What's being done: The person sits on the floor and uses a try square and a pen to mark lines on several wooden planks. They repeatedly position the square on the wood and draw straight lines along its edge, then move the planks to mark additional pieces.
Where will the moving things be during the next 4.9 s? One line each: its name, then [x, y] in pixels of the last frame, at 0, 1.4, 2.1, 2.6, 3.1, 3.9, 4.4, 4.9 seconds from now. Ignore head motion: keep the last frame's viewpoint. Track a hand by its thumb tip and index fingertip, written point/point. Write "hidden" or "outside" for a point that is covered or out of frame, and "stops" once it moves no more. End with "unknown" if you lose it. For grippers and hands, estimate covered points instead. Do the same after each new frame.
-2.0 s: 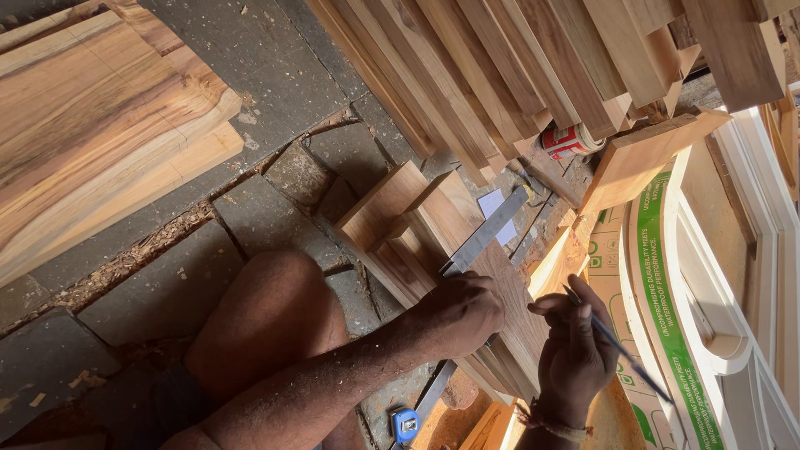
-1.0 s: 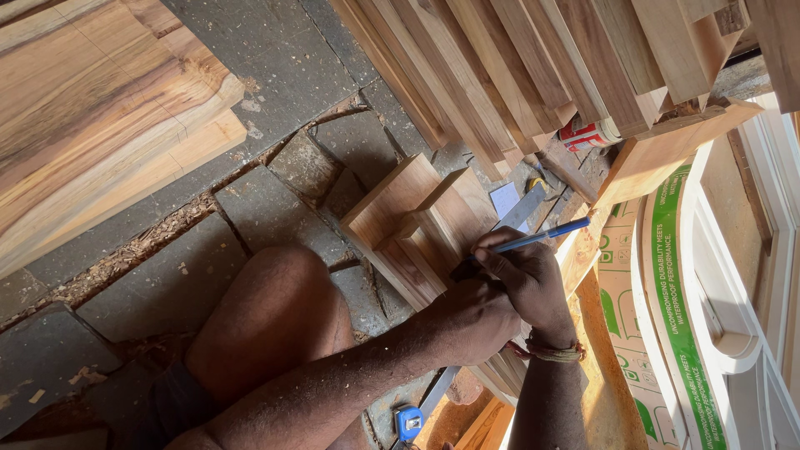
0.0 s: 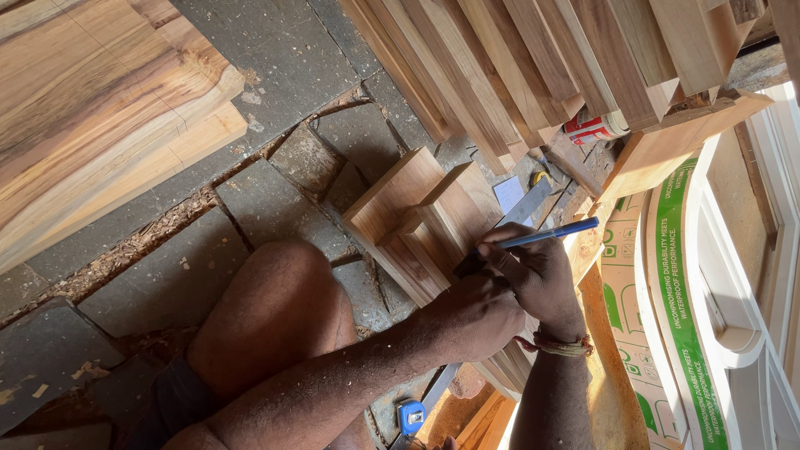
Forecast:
steel try square: [519, 212] [547, 382] [397, 399] [392, 407] [423, 417] [462, 208] [453, 206] [463, 203]
blue pen: [540, 235] [574, 441] outside outside outside [515, 315] [508, 333] [506, 340]
dark brown wooden plank: [488, 262] [488, 262] [488, 262] [482, 260] [507, 274] stops
left hand: [505, 324]/[489, 324] [540, 401]/[567, 387] [464, 368]/[471, 348] [484, 318]/[537, 301] [470, 364]/[495, 378] [467, 247]/[441, 229] [465, 234]/[455, 248] [466, 273]/[442, 266]
right hand: [484, 251]/[482, 248] [555, 399]/[573, 378] outside/[439, 440] outside/[428, 445] outside [466, 301]/[490, 273] [471, 302]/[490, 284] [478, 298]/[491, 289]

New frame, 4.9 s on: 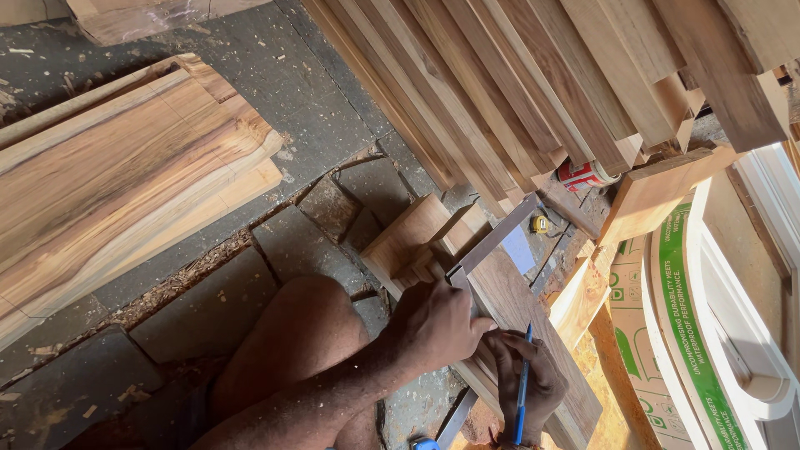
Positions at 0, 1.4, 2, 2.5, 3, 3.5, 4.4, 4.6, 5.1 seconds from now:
steel try square: [475, 256] [474, 253] [494, 227] [497, 228] [478, 256] [493, 237] [505, 285] [509, 352] [404, 446]
blue pen: [522, 387] [621, 316] [513, 238] [516, 244] [553, 207] [512, 257] [603, 318] [541, 422] outside
left hand: [481, 322]/[458, 316] [496, 332]/[481, 338] [496, 338]/[489, 338] [502, 340]/[488, 338] [503, 336]/[484, 339] [488, 327]/[480, 321] [524, 360]/[534, 353] [525, 336]/[534, 321] [530, 380]/[586, 334]
right hand: [494, 346]/[505, 337] [585, 294]/[566, 281] [476, 243]/[472, 246] [477, 250]/[473, 252] [513, 220]/[505, 218] [479, 261]/[472, 253] [551, 300]/[548, 290] [518, 397]/[527, 380] outside

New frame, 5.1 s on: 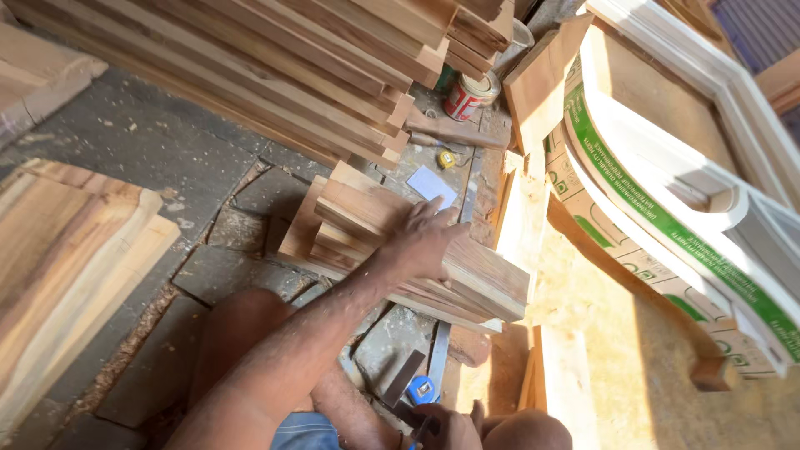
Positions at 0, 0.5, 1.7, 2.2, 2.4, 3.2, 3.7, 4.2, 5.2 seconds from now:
steel try square: [400, 390] [421, 393] [412, 395] [425, 395] [432, 393] [421, 416] [418, 407] [414, 367] [489, 292]
blue pen: [412, 444] [429, 445] [425, 435] [435, 441] [457, 423] outside outside [417, 426] [561, 309]
dark brown wooden plank: [422, 244] [438, 276] [108, 262] stops
light wooden plank with dark streaks: [406, 269] [406, 269] [406, 269] [414, 265] [311, 231] outside [81, 273] [425, 255] [432, 259]
left hand: [450, 280]/[472, 221] [428, 321]/[469, 279] [299, 271]/[290, 217] [449, 319]/[482, 264] [379, 292]/[382, 218] [79, 288]/[3, 233] [149, 315]/[149, 228] [441, 299]/[480, 254] [455, 307]/[461, 308]
right hand: [429, 429]/[421, 405] [440, 427]/[436, 414] [439, 421]/[430, 414] [451, 432]/[445, 415] [462, 425]/[459, 405] outside/[448, 428] [441, 441]/[437, 425] [428, 409]/[425, 393] [540, 291]/[522, 287]

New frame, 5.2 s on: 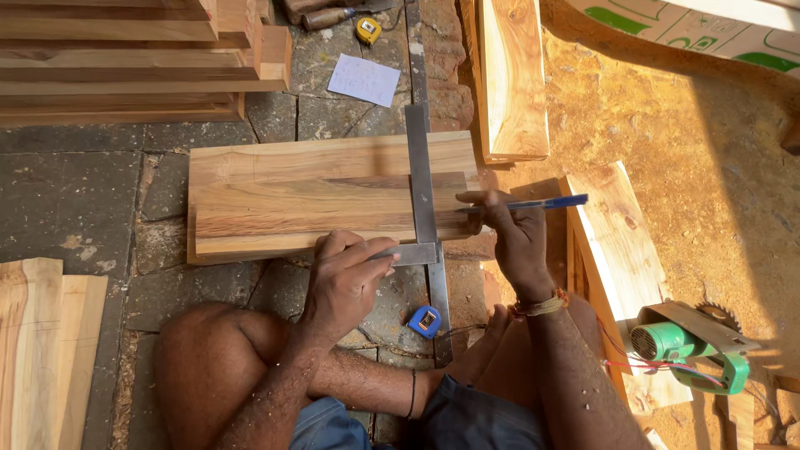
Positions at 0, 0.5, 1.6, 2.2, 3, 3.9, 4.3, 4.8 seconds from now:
blue pen: [525, 205] [499, 207] [469, 161] [488, 253] [484, 214] [495, 245] [471, 197] [473, 168]
right hand: [487, 195]/[465, 194] [459, 217]/[458, 227] [435, 170]/[436, 171] [443, 256]/[444, 248] [447, 231]/[445, 234] [452, 250]/[452, 244] [440, 196]/[438, 185] [444, 174]/[441, 171]

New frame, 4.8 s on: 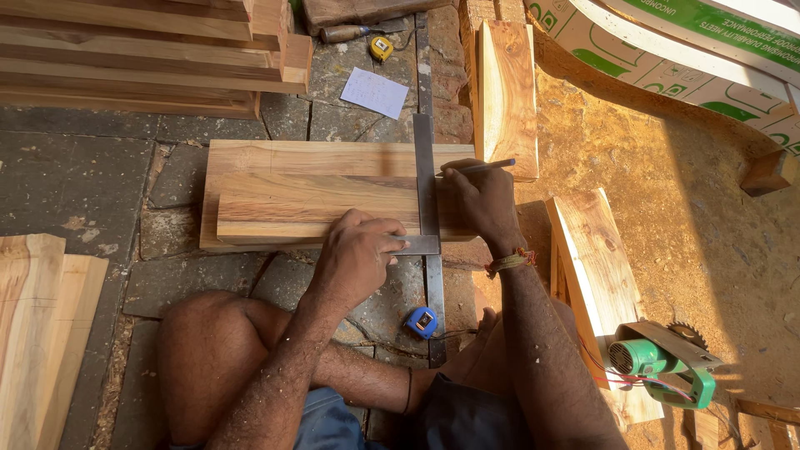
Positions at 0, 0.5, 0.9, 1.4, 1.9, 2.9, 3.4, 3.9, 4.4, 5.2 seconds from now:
steel try square: [428, 215] [332, 224] [317, 223] [311, 213] [302, 186] [302, 177] [313, 217] [313, 210] [304, 211] [295, 181]
blue pen: [478, 167] [428, 278] [429, 259] [438, 248] [302, 182] [296, 185] [306, 136] [299, 114] [299, 152] [285, 189]
left hand: [395, 261]/[403, 251] [361, 270]/[352, 241] [380, 269]/[373, 273] [383, 247]/[388, 243] [384, 251]/[379, 252] [381, 246]/[382, 250] [382, 250]/[381, 256] [384, 247]/[379, 263] [378, 248]/[377, 253] [374, 244]/[377, 250]
right hand: [451, 170]/[447, 169] [401, 293]/[397, 263] [395, 263]/[398, 247] [402, 244]/[405, 232] [287, 215]/[294, 219] [277, 224]/[289, 219] [286, 174]/[296, 176] [278, 153]/[289, 150] [282, 190]/[286, 193] [273, 229]/[275, 224]

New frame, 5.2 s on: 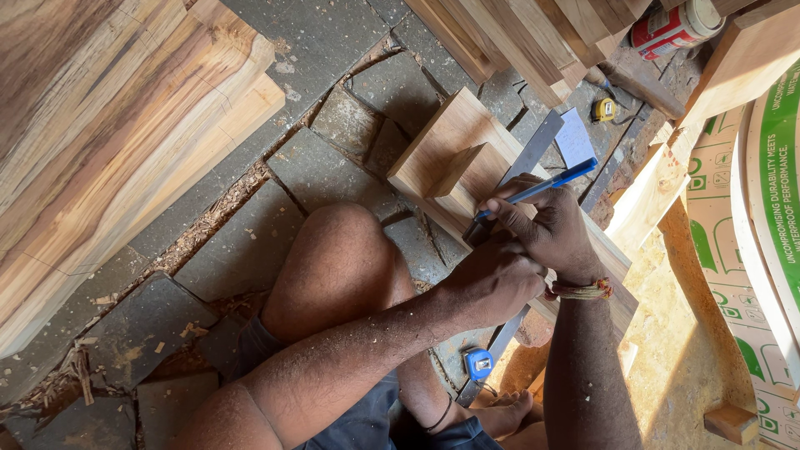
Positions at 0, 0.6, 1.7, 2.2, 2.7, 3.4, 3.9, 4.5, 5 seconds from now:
steel try square: [515, 177] [499, 205] [510, 197] [569, 207] [577, 203] [562, 205] [584, 176] stops
blue pen: [538, 190] [559, 172] [594, 292] [617, 307] [610, 333] [731, 260] [612, 185] [611, 186] [620, 182]
light wooden plank with dark streaks: [535, 238] [535, 238] [542, 244] [582, 251] [573, 253] [565, 247] stops
left hand: [536, 285]/[527, 288] [538, 284]/[530, 289] [539, 275]/[524, 284] [581, 302]/[573, 303] [606, 311]/[584, 309] [587, 305]/[568, 304] [587, 301]/[566, 302] [591, 298]/[568, 299] [586, 305]/[572, 302]
right hand: [491, 207]/[490, 203] [507, 193]/[505, 188] [554, 310]/[587, 232] [575, 307]/[643, 273] [587, 309]/[622, 307] [676, 244]/[644, 238] [563, 198]/[547, 208] [557, 200]/[547, 208] [562, 194]/[557, 201]

